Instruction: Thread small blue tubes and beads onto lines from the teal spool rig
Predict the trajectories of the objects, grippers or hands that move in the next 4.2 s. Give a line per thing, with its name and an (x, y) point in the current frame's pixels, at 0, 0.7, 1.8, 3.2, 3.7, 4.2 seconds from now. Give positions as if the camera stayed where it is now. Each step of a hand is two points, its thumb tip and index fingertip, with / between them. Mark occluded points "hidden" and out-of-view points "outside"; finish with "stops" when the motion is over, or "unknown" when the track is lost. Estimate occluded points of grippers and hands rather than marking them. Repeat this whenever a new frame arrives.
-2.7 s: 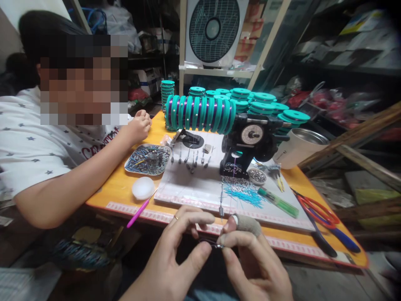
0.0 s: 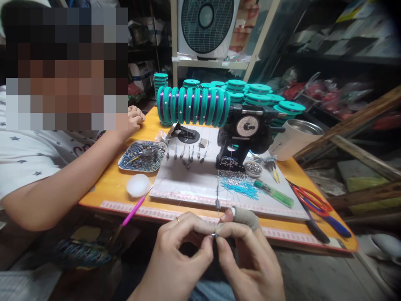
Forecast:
pink-handled needle tool: (135, 209) (135, 209) (135, 209) (135, 209) (111, 230) (176, 259)
small metal swivel with thin line: (214, 235) hidden (212, 242) (166, 258) (184, 247) (200, 237)
left hand: (211, 235)/(220, 241) (215, 240)/(220, 228) (202, 249)/(216, 246) (143, 224)/(142, 222) (106, 240)/(118, 221) (176, 261)/(189, 260)
right hand: (220, 236)/(218, 238) (216, 240)/(211, 226) (220, 246)/(217, 244) (183, 249)/(170, 259) unknown

